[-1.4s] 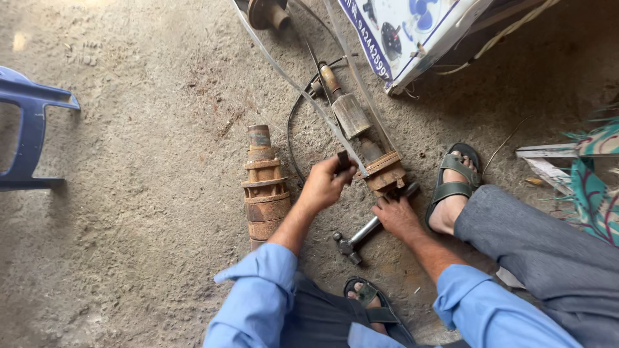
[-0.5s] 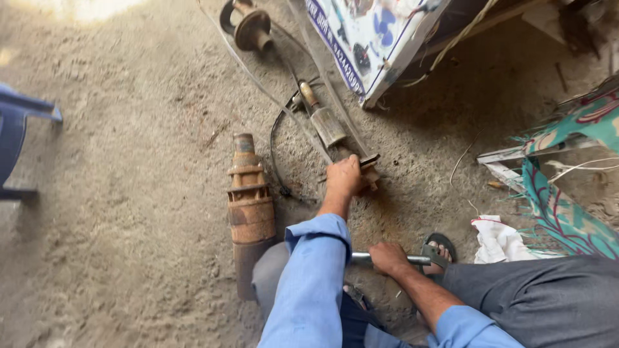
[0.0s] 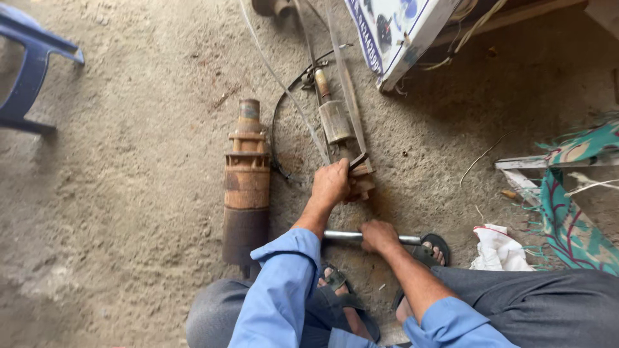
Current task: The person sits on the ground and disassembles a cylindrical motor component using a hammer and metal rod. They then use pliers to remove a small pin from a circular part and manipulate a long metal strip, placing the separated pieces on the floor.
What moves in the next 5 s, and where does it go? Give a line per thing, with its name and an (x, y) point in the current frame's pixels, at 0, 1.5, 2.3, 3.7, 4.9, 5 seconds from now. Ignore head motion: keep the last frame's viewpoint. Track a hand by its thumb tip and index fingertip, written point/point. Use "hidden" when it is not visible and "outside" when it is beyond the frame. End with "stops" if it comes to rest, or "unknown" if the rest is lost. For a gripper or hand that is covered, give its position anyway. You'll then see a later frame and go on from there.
ball-peen hammer with steel handle: (356, 237) (443, 216) (413, 209) (470, 224) (390, 171) (386, 176)
flat dark metal chisel: (355, 162) (335, 198) (295, 192) (345, 164) (348, 168) (347, 171)
left hand: (350, 175)/(344, 170) (324, 182)/(323, 170) (281, 200)/(297, 200) (359, 167)/(356, 164) (353, 168)/(358, 161) (354, 168)/(357, 162)
right hand: (368, 243)/(366, 236) (424, 223)/(434, 223) (403, 223)/(413, 225) (438, 230)/(447, 221) (384, 165)/(381, 129) (390, 172)/(378, 134)

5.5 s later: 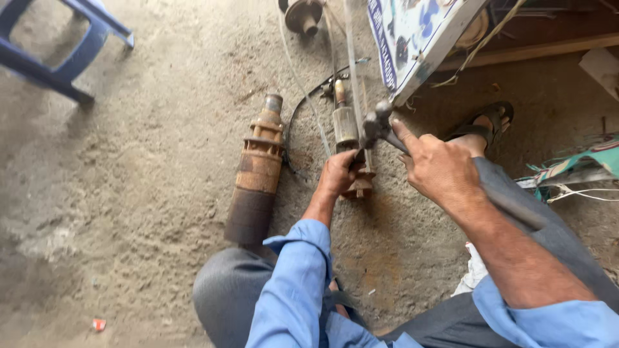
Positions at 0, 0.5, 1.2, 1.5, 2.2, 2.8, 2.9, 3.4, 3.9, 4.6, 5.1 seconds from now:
ball-peen hammer with steel handle: (404, 145) (412, 149) (440, 133) (437, 197) (418, 220) (417, 231) stops
flat dark metal chisel: (356, 158) (351, 155) (336, 147) (320, 145) (337, 219) (326, 210) stops
rusty round motor end housing with long metal strips: (358, 186) (358, 186) (358, 186) (358, 186) (358, 186) (353, 176) (352, 177) (363, 208) (370, 228) (368, 242) (376, 256)
left hand: (360, 162)/(363, 150) (354, 161)/(359, 148) (348, 156)/(345, 151) (337, 158)/(334, 159) (326, 201)/(323, 202) (336, 170)/(325, 177) (330, 165)/(335, 173) (344, 203)/(333, 205) (349, 215)/(346, 210) (343, 230)/(337, 229) (298, 155)/(291, 152)
right hand: (404, 149)/(401, 127) (402, 148)/(388, 113) (428, 154)/(441, 104) (422, 194)/(435, 172) (403, 213)/(411, 203) (350, 185)/(376, 177) (346, 187)/(374, 177) (356, 226)/(369, 212) (375, 219)/(389, 204) (383, 211)/(379, 221) (383, 217)/(378, 231)

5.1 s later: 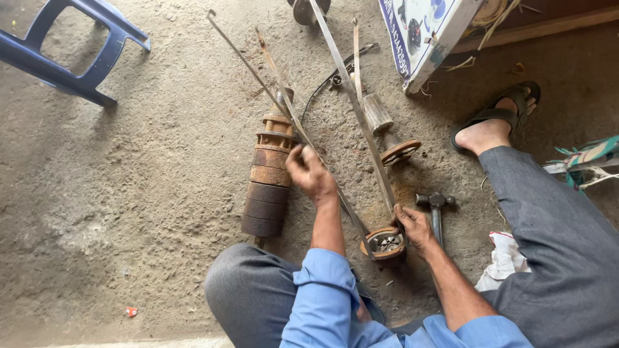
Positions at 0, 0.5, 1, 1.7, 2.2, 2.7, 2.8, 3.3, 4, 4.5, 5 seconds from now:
rusty round motor end housing with long metal strips: (385, 246) (370, 256) (369, 266) (369, 281) (372, 289) (376, 272) (378, 274) (370, 263) (383, 248) (381, 232) (374, 228)
left hand: (306, 147)/(300, 144) (329, 70)/(310, 75) (337, 46)/(341, 66) (316, 21)/(343, 20) (319, 38)/(337, 39) (291, 131)/(303, 126) (302, 131)/(314, 125) (325, 121)/(338, 131) (339, 170)/(328, 160) (304, 148)/(322, 148) (291, 124)/(307, 112)
right hand: (397, 208)/(393, 223) (366, 232)/(368, 243) (363, 172)/(352, 186) (371, 168)/(357, 184) (371, 163)/(360, 183) (393, 134)/(382, 154) (387, 135)/(376, 150) (337, 190)/(335, 195) (330, 209)/(326, 206) (415, 173)/(391, 187) (400, 139)/(400, 141)

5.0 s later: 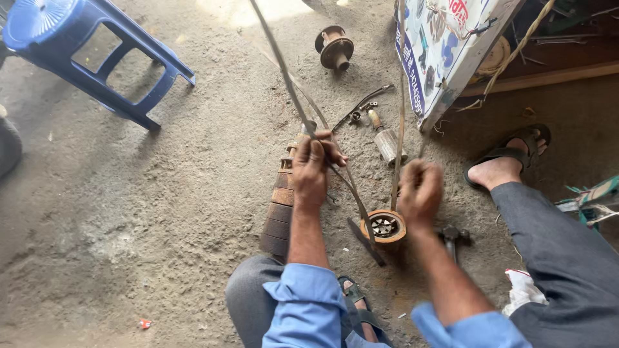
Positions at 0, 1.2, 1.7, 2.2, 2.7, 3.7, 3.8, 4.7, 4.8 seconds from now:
rusty round motor end housing with long metal strips: (383, 228) (381, 230) (391, 231) (402, 232) (415, 231) (419, 249) (431, 250) (437, 247) (441, 242)
left hand: (317, 143)/(331, 135) (299, 86)/(325, 99) (271, 115)/(274, 110) (262, 143)/(288, 130) (325, 186)/(346, 168) (335, 178)/(368, 174) (352, 191)/(382, 185) (384, 73)/(426, 82) (374, 78)/(405, 105)
right hand: (411, 165)/(411, 169) (368, 188)/(357, 200) (387, 161)/(378, 184) (423, 142)/(411, 173) (364, 208)/(362, 208) (423, 172)/(413, 179) (458, 139)/(447, 133) (429, 150)/(416, 176) (424, 157)/(418, 184)

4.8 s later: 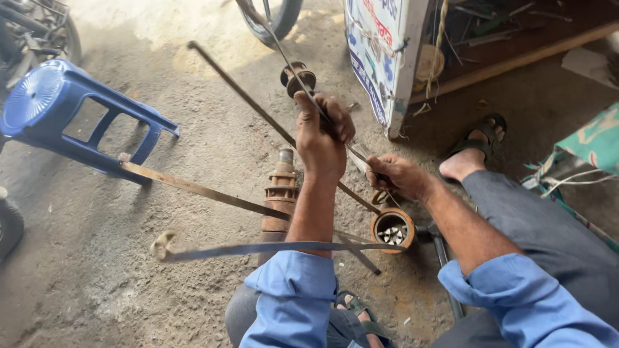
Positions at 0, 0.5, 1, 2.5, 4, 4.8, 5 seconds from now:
rusty round motor end housing with long metal strips: (393, 231) (401, 231) (399, 228) (384, 236) (379, 250) (379, 252) (371, 245)
left hand: (297, 99)/(330, 117) (309, 103)/(339, 125) (274, 167)/(285, 146) (333, 204)/(327, 198) (335, 184)/(284, 127) (414, 192)/(399, 165) (393, 162)/(373, 139)
right hand: (372, 158)/(374, 184) (379, 166)/(381, 190) (410, 148)/(390, 171) (401, 183)/(357, 149) (380, 219)/(377, 192) (383, 222)/(376, 197) (374, 212)/(367, 180)

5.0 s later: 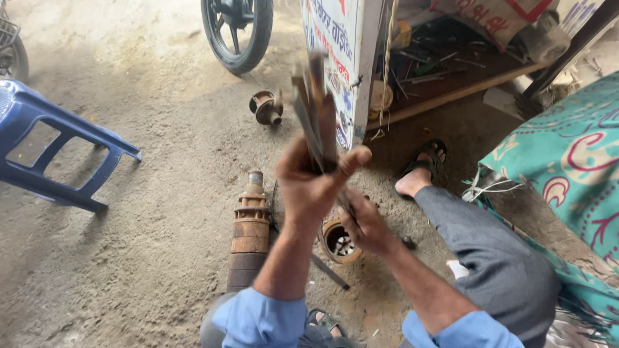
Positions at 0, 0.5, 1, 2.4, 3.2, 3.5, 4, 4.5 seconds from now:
rusty round motor end housing with long metal strips: (342, 242) (303, 237) (293, 222) (323, 183) (284, 187) (279, 182) (331, 169) (331, 175)
white string: hidden (374, 11) hidden (376, 41) (406, 10) outside outside outside
left hand: (359, 162)/(341, 145) (344, 118)/(327, 125) (343, 113)/(324, 85) (374, 92)/(367, 75) (416, 92)/(403, 77) (417, 90)/(401, 72) (389, 52)/(409, 74) (387, 105)/(373, 94)
right hand: (342, 216)/(333, 188) (352, 49)/(371, 37) (380, 7)/(396, 4) (377, 136)/(386, 132) (392, 35)/(397, 25) (415, 27)/(418, 30) (428, 58)/(422, 62) outside

